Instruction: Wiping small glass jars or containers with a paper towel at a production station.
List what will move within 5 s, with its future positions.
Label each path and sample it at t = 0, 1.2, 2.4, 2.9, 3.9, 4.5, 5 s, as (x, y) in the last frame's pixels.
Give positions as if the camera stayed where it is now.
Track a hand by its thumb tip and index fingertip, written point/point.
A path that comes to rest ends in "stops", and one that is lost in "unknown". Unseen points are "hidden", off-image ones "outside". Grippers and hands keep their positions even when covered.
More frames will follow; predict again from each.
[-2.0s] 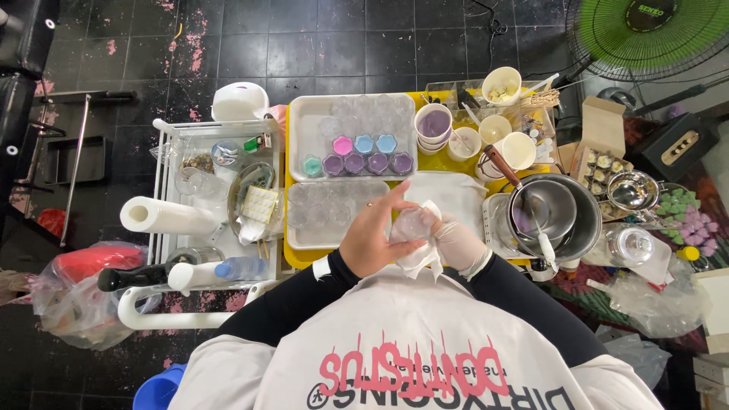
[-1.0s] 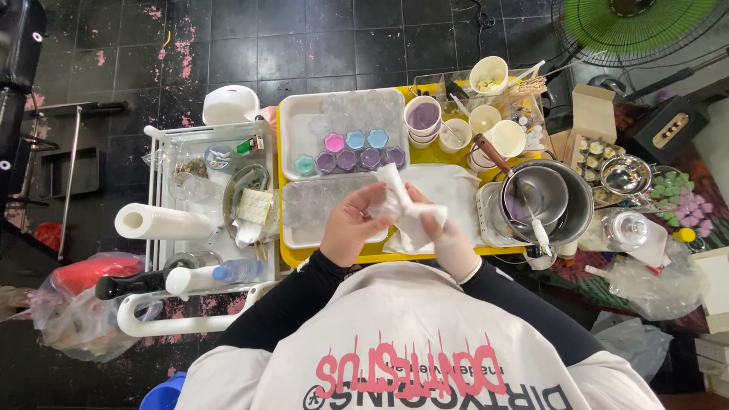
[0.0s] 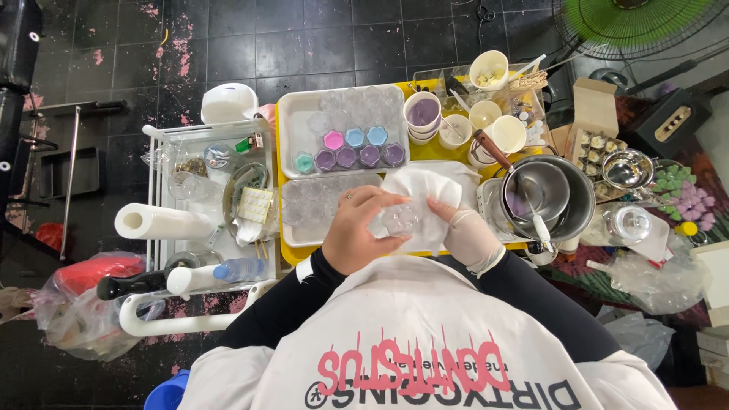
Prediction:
white paper towel: (424, 199) (421, 222) (435, 206) (392, 233) (446, 218) stops
small clear glass jar: (398, 220) (405, 228) (414, 231) (372, 220) (317, 206) hidden hidden
left hand: (404, 237)/(404, 201) (413, 246)/(415, 221) (424, 254)/(422, 214) (392, 236)/(396, 217) (358, 218)/(342, 196) (373, 215)/(354, 176) (364, 206)/(365, 192)
right hand: (433, 196)/(416, 190) (426, 236)/(419, 215) (436, 202)/(425, 206) (409, 257)/(395, 228) (452, 221)/(446, 220) (445, 219)/(439, 222) (448, 219)/(443, 225)

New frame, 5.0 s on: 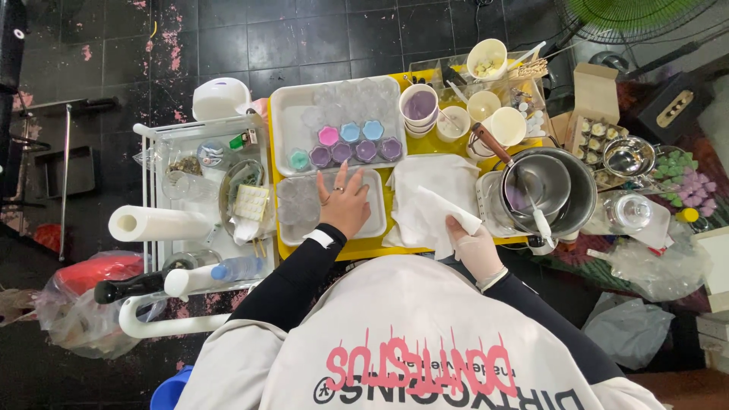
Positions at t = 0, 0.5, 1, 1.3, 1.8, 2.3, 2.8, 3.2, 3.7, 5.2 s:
white paper towel: (444, 216) (445, 211) (457, 216) (458, 214) (467, 209) (403, 197) (420, 205) (440, 185) (428, 211) (460, 215)
small clear glass jar: hidden hidden hidden hidden (269, 113) (396, 209) (422, 230) (405, 215) (387, 201) (360, 184)
left hand: (364, 205)/(365, 191) (368, 188)/(354, 156) (321, 122)/(309, 107) (315, 120)/(325, 115) (311, 130)/(298, 114) (411, 223)/(399, 200) (432, 252)/(426, 219) (416, 228)/(405, 196) (397, 212)/(392, 190) (371, 205)/(371, 179)
right hand: (449, 218)/(444, 224) (450, 215)/(444, 222) (463, 217)/(456, 216) (467, 217)/(460, 216) (469, 213)/(462, 211) (407, 225)/(402, 187) (458, 194)/(400, 197) (446, 198)/(438, 193) (437, 233)/(428, 211) (462, 223)/(457, 210)

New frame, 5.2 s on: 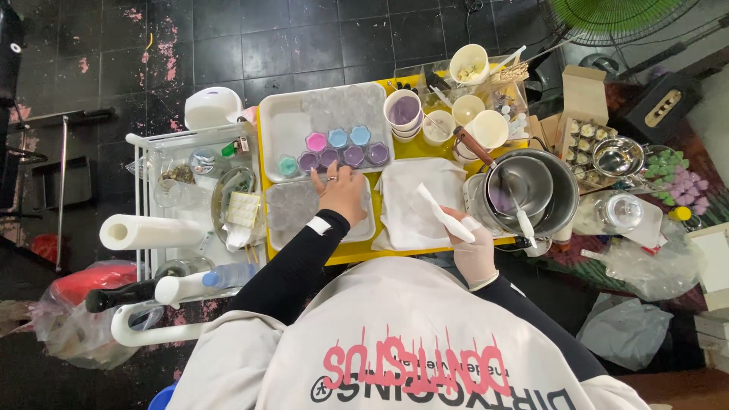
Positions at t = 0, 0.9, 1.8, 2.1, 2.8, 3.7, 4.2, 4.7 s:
white paper towel: (444, 215) (380, 233) (381, 232) (381, 232) (373, 235) (397, 231) (408, 226) (431, 227)
left hand: (358, 207)/(358, 181) (353, 230)/(353, 199) (352, 226)/(340, 201) (353, 227)/(340, 200) (318, 218)/(286, 193) (352, 226)/(330, 187) (323, 182)/(303, 154) (319, 107)/(319, 83)
right hand: (446, 224)/(440, 210) (378, 226)/(372, 218) (385, 225)/(376, 218) (384, 224)/(376, 218) (379, 230)/(372, 223) (405, 225)/(395, 201) (416, 219)/(412, 217) (439, 225)/(434, 225)

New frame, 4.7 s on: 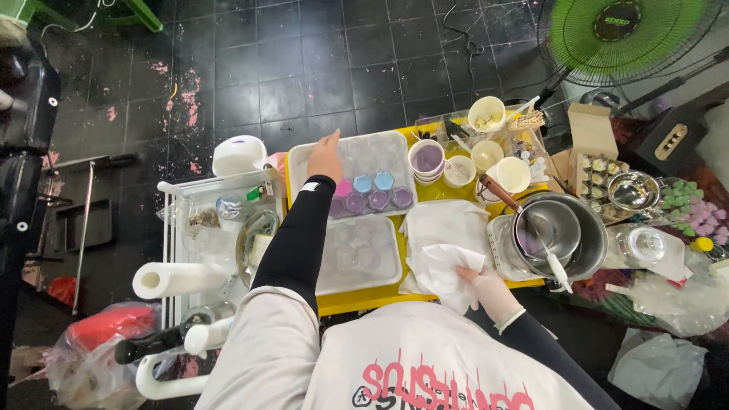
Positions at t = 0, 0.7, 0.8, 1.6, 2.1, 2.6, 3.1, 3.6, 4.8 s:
white paper towel: (451, 271) (441, 260) (442, 246) (408, 249) (452, 260) (451, 259) (415, 266) (413, 294) (431, 278)
small clear glass jar: hidden (328, 165) (339, 171) (434, 287) (453, 295) (443, 285) (404, 286) (372, 288) (303, 257)
left hand: (333, 153)/(332, 131) (338, 175)/(327, 155) (347, 181)/(331, 162) (452, 312)/(438, 274) (466, 305)/(460, 271) (463, 305)/(455, 264) (404, 268)/(405, 251) (356, 278)/(380, 280) (314, 255)/(298, 244)
right hand: (460, 269)/(454, 268) (450, 257)/(444, 258) (450, 247)/(444, 243) (440, 240)/(395, 255) (464, 254)/(428, 260) (458, 264)/(435, 273) (434, 276)/(432, 241) (422, 312)/(409, 298) (447, 282)/(435, 277)

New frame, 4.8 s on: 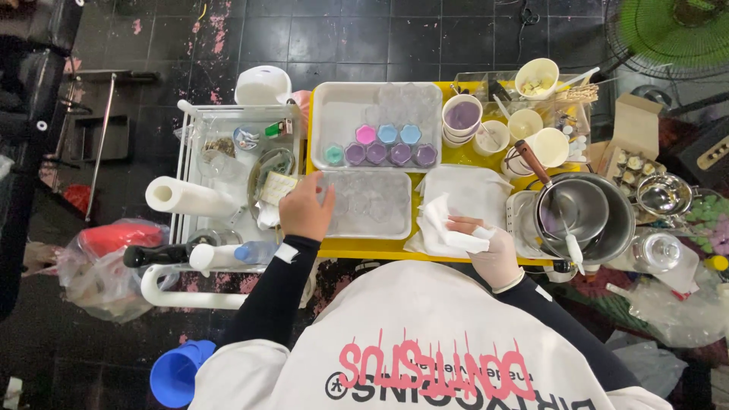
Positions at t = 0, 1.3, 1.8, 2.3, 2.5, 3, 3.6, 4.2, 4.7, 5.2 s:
white paper towel: (445, 229) (482, 209) (463, 186) (458, 229) (461, 225) (508, 194) (473, 223) (446, 227) (439, 241) (445, 237)
small clear glass jar: hidden (363, 109) (443, 193) (439, 221) (437, 232) (465, 231) (456, 241) hidden hidden (342, 230)
left hand: (333, 189)/(320, 175) (364, 110)/(367, 102) (436, 193)/(450, 184) (445, 244)/(451, 221) (452, 244)/(455, 223) (460, 250)/(461, 214) (460, 259)/(469, 228) (439, 234)/(440, 219) (411, 217)/(430, 219) (362, 240)/(345, 219)
right hand: (460, 236)/(449, 228) (479, 222)/(477, 211) (443, 215)/(459, 181) (451, 249)/(458, 232) (455, 245)/(451, 220) (529, 192)/(511, 185) (475, 221)/(452, 215) (443, 258)/(448, 217) (448, 255)/(434, 249) (454, 251)/(445, 237)

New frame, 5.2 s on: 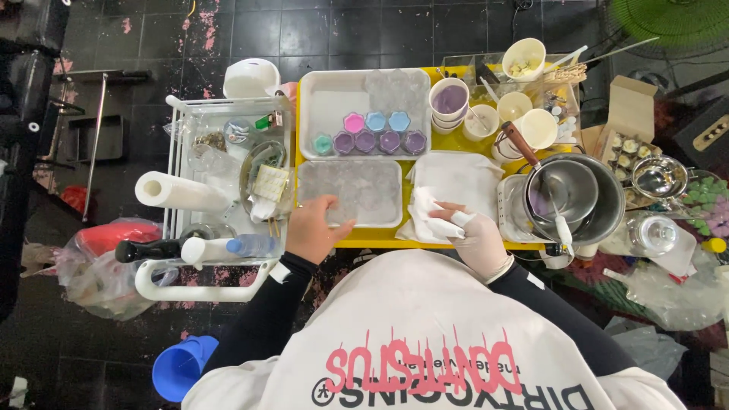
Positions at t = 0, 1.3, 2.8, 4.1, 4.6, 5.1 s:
white paper towel: (432, 216) (436, 218) (438, 164) (434, 222) (429, 234) (426, 241)
small clear glass jar: hidden (325, 148) (414, 172) (409, 230) hidden hidden
left hand: (351, 222)/(333, 202) (365, 156)/(355, 141) (432, 186)/(423, 167) (429, 231)/(426, 219) (420, 238)/(422, 219) (434, 263)/(448, 238)
right hand: (441, 229)/(432, 216) (452, 231)/(437, 217) (434, 178)/(432, 154) (437, 248)/(443, 202) (443, 252)/(430, 234) (438, 261)/(427, 239)

